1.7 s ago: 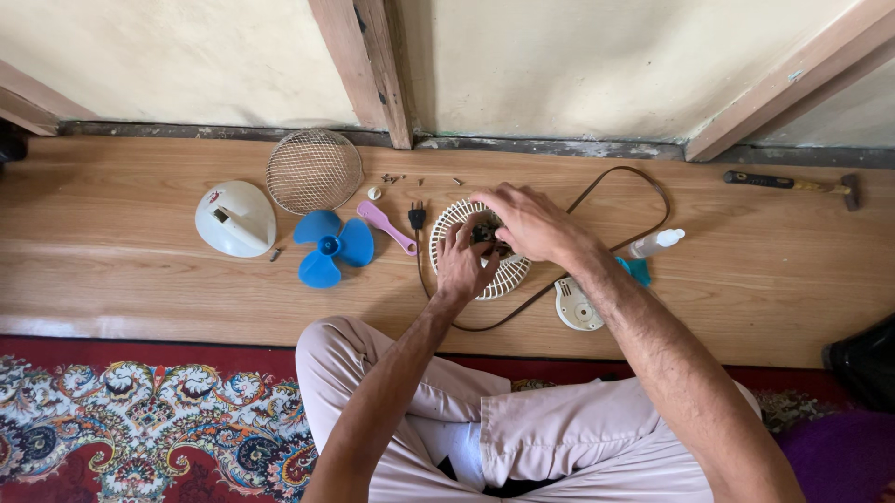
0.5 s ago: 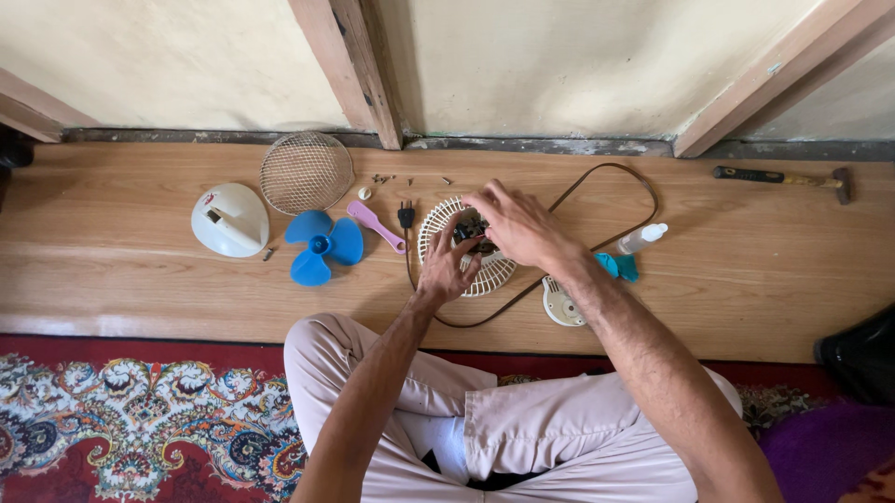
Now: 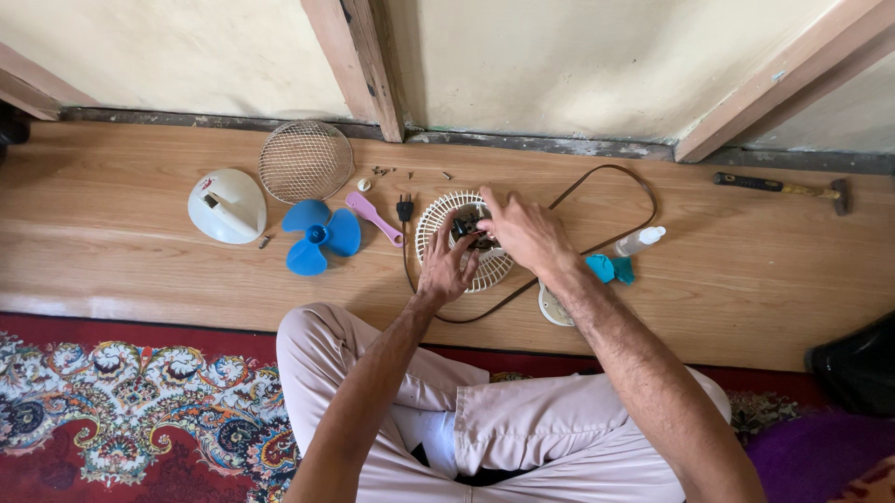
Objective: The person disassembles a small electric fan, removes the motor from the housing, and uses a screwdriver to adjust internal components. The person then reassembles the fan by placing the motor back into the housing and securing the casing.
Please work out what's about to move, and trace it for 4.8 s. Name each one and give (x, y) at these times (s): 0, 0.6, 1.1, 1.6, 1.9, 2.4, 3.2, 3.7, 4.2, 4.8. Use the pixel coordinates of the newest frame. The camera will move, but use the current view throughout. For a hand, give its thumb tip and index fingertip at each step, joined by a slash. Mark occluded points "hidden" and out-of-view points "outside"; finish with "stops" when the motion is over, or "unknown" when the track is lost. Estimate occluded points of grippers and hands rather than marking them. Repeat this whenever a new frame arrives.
screwdriver with red and black handle: hidden hidden (531, 234) (562, 219) (554, 218) (547, 222) (545, 227) (543, 224) (541, 221) (552, 208)
metal fan motor with blue coil: (470, 231) (470, 232) (480, 232) (491, 238) (494, 237) (493, 236) hidden hidden hidden (484, 228)
left hand: (476, 251)/(473, 233) (477, 254)/(473, 241) (471, 251)/(475, 246) (479, 251)/(474, 254) (474, 248)/(477, 249) (487, 246)/(490, 245) (473, 239)/(502, 244) (476, 240)/(500, 241) (483, 249)/(495, 245) (474, 174)/(468, 175)
right hand: (483, 228)/(488, 190) (487, 229)/(489, 202) (539, 244)/(536, 233) (585, 232)/(594, 218) (584, 234)/(590, 220) (573, 235)/(578, 224) (565, 234)/(568, 224) (566, 231)/(566, 221) (567, 228)/(566, 219) (579, 219)/(566, 215)

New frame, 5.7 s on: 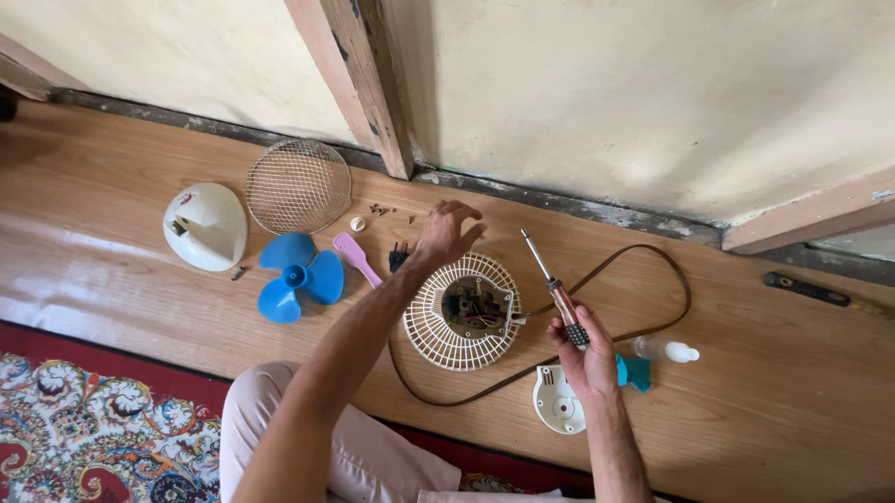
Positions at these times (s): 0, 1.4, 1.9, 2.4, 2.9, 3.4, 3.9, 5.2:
screwdriver with red and black handle: (557, 291) (573, 325) (600, 327) (598, 331) (560, 329) (537, 330) (511, 335) (511, 335)
metal fan motor with blue coil: (474, 306) (486, 322) (495, 326) (499, 334) (497, 338) (483, 343) (455, 356) (365, 398)
brown power cord with black plug: (650, 247) (650, 247) (650, 247) (650, 247) (650, 247) (650, 247) (651, 260) (654, 269)
left hand: (485, 228)/(479, 217) (470, 330)/(494, 290) (493, 332)/(502, 302) (501, 322)/(496, 322) (502, 321)/(498, 312) (494, 323)/(495, 317) (494, 326)/(496, 317) (504, 324)/(512, 317)
right hand: (584, 310)/(572, 303) (584, 313)/(571, 304) (611, 311)/(587, 305) (574, 313)/(571, 315) (535, 327)/(556, 324) (539, 326)/(557, 324) (541, 327)/(542, 322) (522, 328)/(522, 323)

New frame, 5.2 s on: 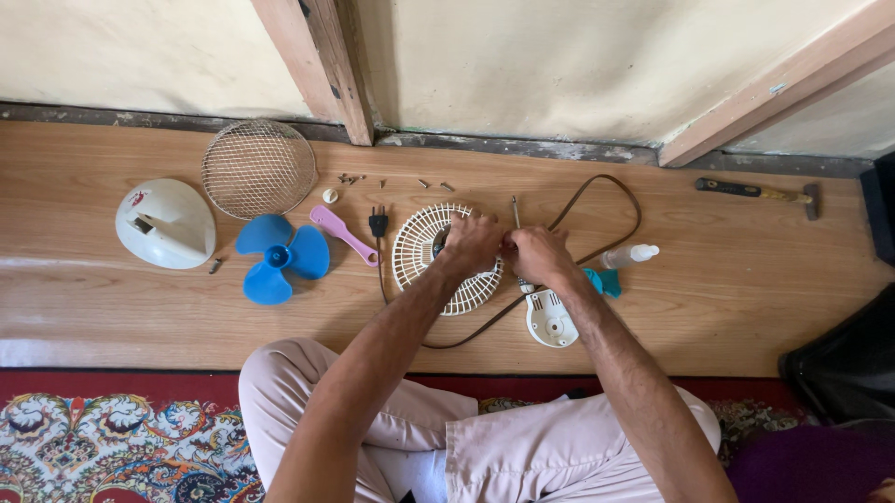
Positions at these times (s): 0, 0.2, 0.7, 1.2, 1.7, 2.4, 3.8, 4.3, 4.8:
brown power cord with black plug: (611, 177) (610, 175) (596, 172) (592, 164) (602, 174) (611, 176) (627, 179) (629, 179) (613, 182)
left hand: (488, 256)/(493, 249) (486, 256)/(495, 250) (490, 260)/(498, 246) (483, 260)/(493, 250) (487, 257)/(494, 243) (491, 247)/(487, 232) (496, 234)/(486, 226) (493, 233)/(484, 223) (457, 222)/(455, 207)
right hand: (506, 254)/(505, 251) (513, 254)/(510, 243) (515, 247)/(509, 238) (523, 253)/(516, 254) (515, 244)/(512, 243) (509, 256)/(518, 257) (516, 255)/(522, 254) (508, 252)/(510, 257) (481, 255)/(479, 225)

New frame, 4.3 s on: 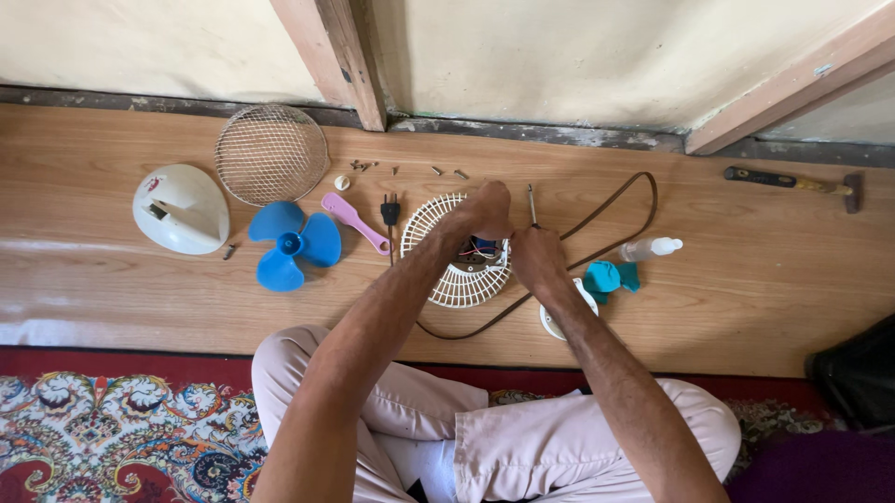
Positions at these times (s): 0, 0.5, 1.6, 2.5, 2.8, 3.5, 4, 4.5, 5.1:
metal fan motor with blue coil: (475, 253) (475, 253) (387, 250) (385, 248) (396, 248) (440, 246) (495, 306) (601, 377) (659, 436)
brown power cord with black plug: (647, 175) (632, 177) (618, 175) stops
left hand: (504, 227)/(496, 217) (468, 215)/(466, 200) (446, 240)/(473, 226) (444, 258)/(455, 224) (448, 274)/(457, 218) (484, 283)/(462, 208) (526, 288)/(491, 224) (526, 296)/(498, 238) (536, 311)/(512, 246)
right hand: (519, 247)/(521, 251) (491, 249)/(491, 219) (496, 233)/(498, 211) (484, 255)/(486, 248) (476, 260)/(482, 239) (516, 239)/(511, 231) (523, 269)/(532, 279) (557, 270)/(564, 231) (560, 278)/(556, 269)

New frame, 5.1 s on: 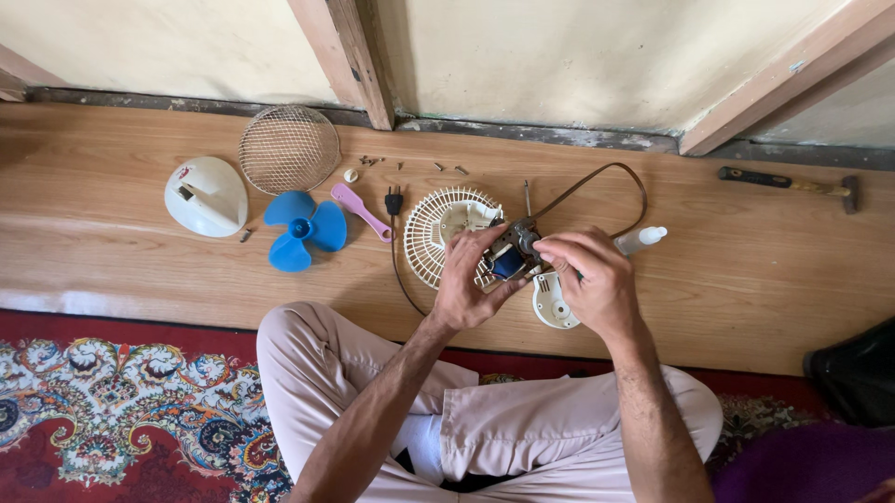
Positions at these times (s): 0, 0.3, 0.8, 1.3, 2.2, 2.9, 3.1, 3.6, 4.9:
metal fan motor with blue coil: (515, 249) (512, 249) (506, 251) (504, 251) (491, 247) (479, 250) (478, 252) (478, 246) (472, 251)
left hand: (527, 290)/(504, 226) (524, 288)/(499, 226) (522, 289)/(494, 226) (518, 288)/(489, 228) (504, 278)/(475, 225) (492, 276)/(464, 228) (494, 279)/(465, 226) (495, 285)/(463, 222) (480, 293)/(453, 225)
right hand: (546, 254)/(542, 244) (537, 252)/(549, 246) (532, 255)/(537, 244) (531, 249)/(546, 254) (529, 264)/(519, 252) (501, 268)/(504, 254) (502, 259)/(506, 249) (528, 245)/(532, 234) (498, 252)/(488, 230)

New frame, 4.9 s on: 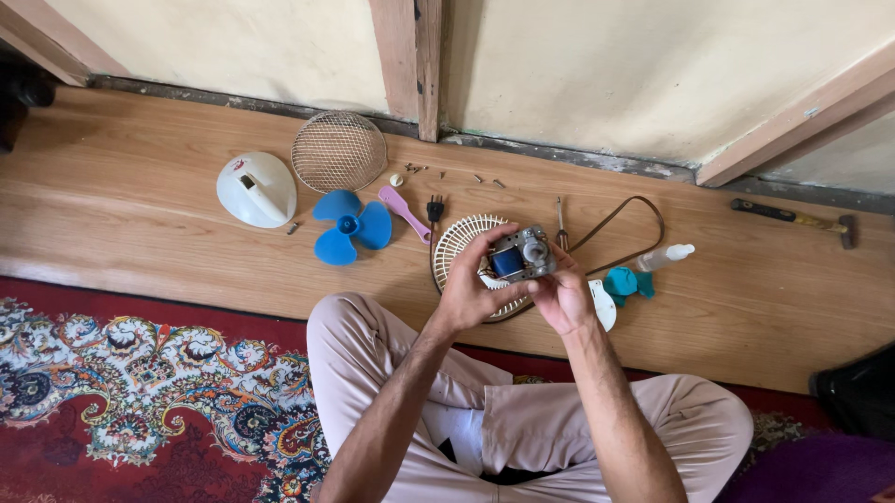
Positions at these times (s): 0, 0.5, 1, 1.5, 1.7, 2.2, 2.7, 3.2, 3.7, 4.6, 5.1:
screwdriver with red and black handle: (562, 232) (562, 232) (562, 232) (562, 232) (562, 232) (562, 232) (562, 232) (562, 232) (577, 242) (615, 279) (609, 265)
metal fan motor with blue coil: (522, 254) (534, 262) (530, 262) (518, 261) (517, 263) (512, 254) (514, 249) (482, 244) (483, 229) (473, 230) (491, 226)
left hand: (534, 292)/(512, 226) (516, 300)/(517, 240) (527, 305)/(521, 237) (535, 296)/(510, 247) (527, 299)/(507, 251) (510, 290)/(497, 250) (514, 282)/(499, 225) (503, 257)/(485, 233) (492, 223)/(480, 211) (484, 228)/(477, 221) (492, 229)/(483, 211)
right hand: (542, 259)/(532, 238) (556, 261)/(543, 249) (555, 262)/(544, 248) (552, 263)/(542, 248) (549, 264)/(544, 246) (536, 268)/(540, 249) (540, 259)/(540, 243) (574, 274)/(571, 268) (566, 274)/(578, 243) (610, 280)/(600, 269) (610, 281)/(597, 256)

